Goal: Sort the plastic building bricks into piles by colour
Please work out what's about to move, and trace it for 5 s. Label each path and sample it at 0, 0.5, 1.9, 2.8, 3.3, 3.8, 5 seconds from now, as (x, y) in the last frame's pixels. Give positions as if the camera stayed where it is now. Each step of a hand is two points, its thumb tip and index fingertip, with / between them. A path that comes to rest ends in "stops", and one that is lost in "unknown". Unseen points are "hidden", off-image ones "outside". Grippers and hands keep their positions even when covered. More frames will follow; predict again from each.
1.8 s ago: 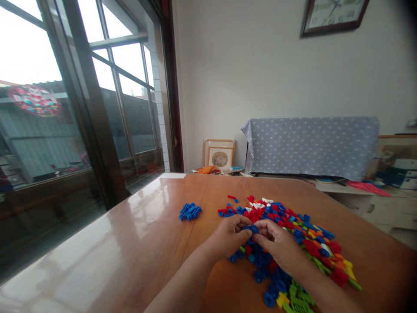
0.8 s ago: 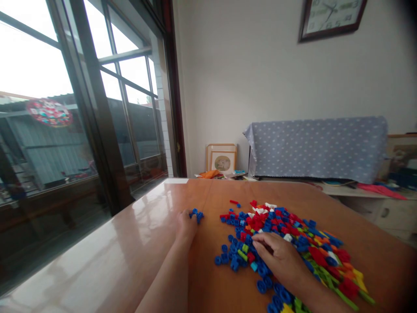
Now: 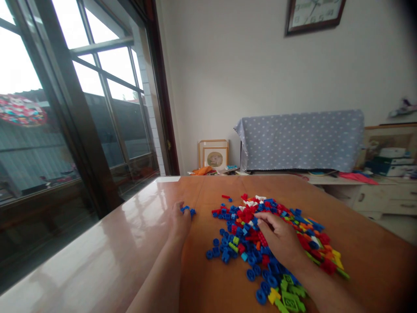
small blue plastic brick: hidden hidden (264, 227) (240, 230) (217, 223) hidden hidden
left hand: (185, 209)/(184, 203) (228, 226)/(231, 219) (228, 228)/(237, 221) (244, 241)/(246, 228) (218, 229)/(222, 223) unknown
right hand: (261, 221)/(255, 216) (271, 222)/(268, 217) (262, 228)/(260, 226) (248, 232)/(249, 234) (250, 230)/(249, 232) (251, 230)/(249, 232) (253, 228)/(253, 234)

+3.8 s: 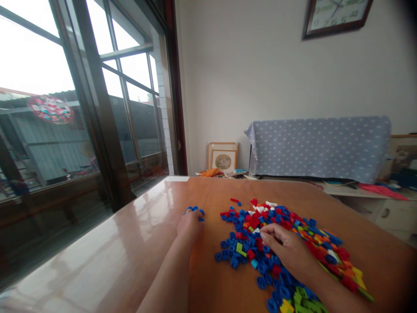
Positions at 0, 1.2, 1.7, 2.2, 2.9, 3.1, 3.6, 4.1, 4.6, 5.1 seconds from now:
right hand: (263, 235)/(260, 238) (266, 234)/(264, 240) (280, 224)/(277, 225) (250, 275)/(238, 248) (271, 247)/(261, 243) (269, 244)/(261, 243) (286, 235)/(284, 233) (280, 244)/(275, 230) (292, 229)/(285, 226) (285, 253)/(282, 243)

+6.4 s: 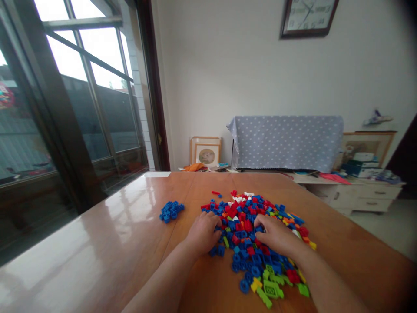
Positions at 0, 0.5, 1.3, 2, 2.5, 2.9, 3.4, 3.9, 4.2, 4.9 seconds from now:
small blue plastic brick: (259, 229) (256, 222) (216, 218) (165, 205) hidden hidden hidden hidden hidden hidden
left hand: (218, 233)/(221, 229) (221, 230)/(224, 223) (220, 222)/(223, 214) (171, 202)/(169, 202) (166, 204)/(164, 197) (178, 200)/(180, 200) (232, 237)/(230, 231) (177, 206)/(176, 203) (200, 211)/(206, 206) (194, 210)/(196, 206)
right hand: (260, 234)/(257, 230) (254, 226)/(251, 221) (238, 222)/(237, 225) (238, 222)/(236, 225) (238, 224)/(234, 225) (235, 234)/(233, 230) (232, 240)/(227, 227) (234, 232)/(230, 222) (235, 230)/(231, 223) (252, 214)/(249, 209)

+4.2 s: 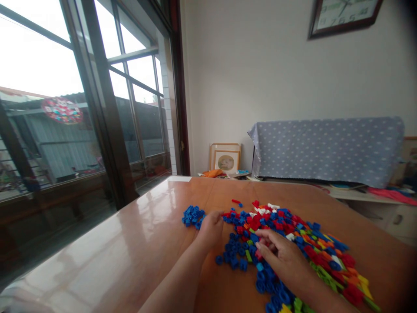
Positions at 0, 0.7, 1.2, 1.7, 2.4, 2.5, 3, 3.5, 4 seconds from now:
small blue plastic brick: hidden hidden hidden hidden (280, 236) (277, 236) (265, 245) (258, 247) (255, 244)
left hand: (222, 218)/(227, 213) (215, 216)/(216, 212) (234, 232)/(238, 233) (239, 239)/(246, 242) (234, 235)/(241, 234) (234, 239)/(240, 239) (241, 267)/(247, 261) (251, 242)/(251, 240) (260, 254)/(258, 247)
right hand: (260, 243)/(255, 234) (279, 228)/(275, 222) (281, 241)/(272, 235) (290, 232)/(283, 227) (281, 240)/(282, 237) (276, 240)/(278, 238) (266, 251)/(265, 244) (261, 255)/(258, 248) (259, 252)/(259, 251)

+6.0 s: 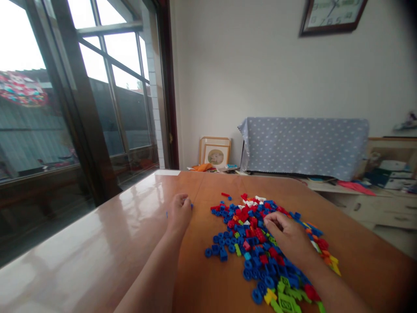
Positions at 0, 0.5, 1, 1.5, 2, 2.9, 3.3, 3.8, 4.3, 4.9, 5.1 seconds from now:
small blue plastic brick: hidden hidden hidden hidden hidden hidden (263, 233) (259, 225) (244, 229) (197, 203) (178, 203)
left hand: (189, 199)/(188, 196) (229, 230)/(234, 221) (242, 247)/(248, 235) (237, 247)/(241, 239) (235, 249)/(242, 239) (237, 240)/(243, 237) (237, 238)/(243, 237) (247, 239)/(248, 222) (248, 240)/(250, 235) (199, 206)/(199, 203) (181, 202)/(179, 201)
right hand: (267, 222)/(266, 226) (265, 232)/(260, 231) (276, 228)/(273, 226) (282, 270)/(274, 246) (265, 238)/(262, 233) (272, 249)/(273, 248) (265, 239)/(259, 231) (258, 226)/(257, 222) (249, 226)/(248, 233) (253, 223)/(249, 230) (252, 224)/(250, 231)

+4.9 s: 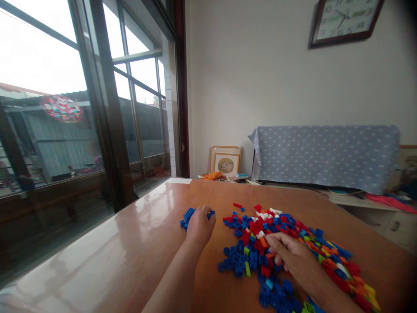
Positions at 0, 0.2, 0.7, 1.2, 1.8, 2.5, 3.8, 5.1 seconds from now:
small blue plastic brick: (210, 213) (192, 212) (192, 212) hidden hidden hidden hidden hidden
left hand: (213, 216)/(213, 213) (194, 211)/(192, 209) (192, 214)/(191, 212) (217, 218)/(219, 218) (234, 235)/(237, 235) (227, 244)/(232, 245) (241, 249)/(251, 244) (259, 262)/(269, 255)
right hand: (270, 238)/(266, 245) (269, 238)/(267, 246) (275, 236)/(271, 240) (279, 235)/(274, 234) (291, 237)/(289, 242) (292, 245)/(292, 252) unknown

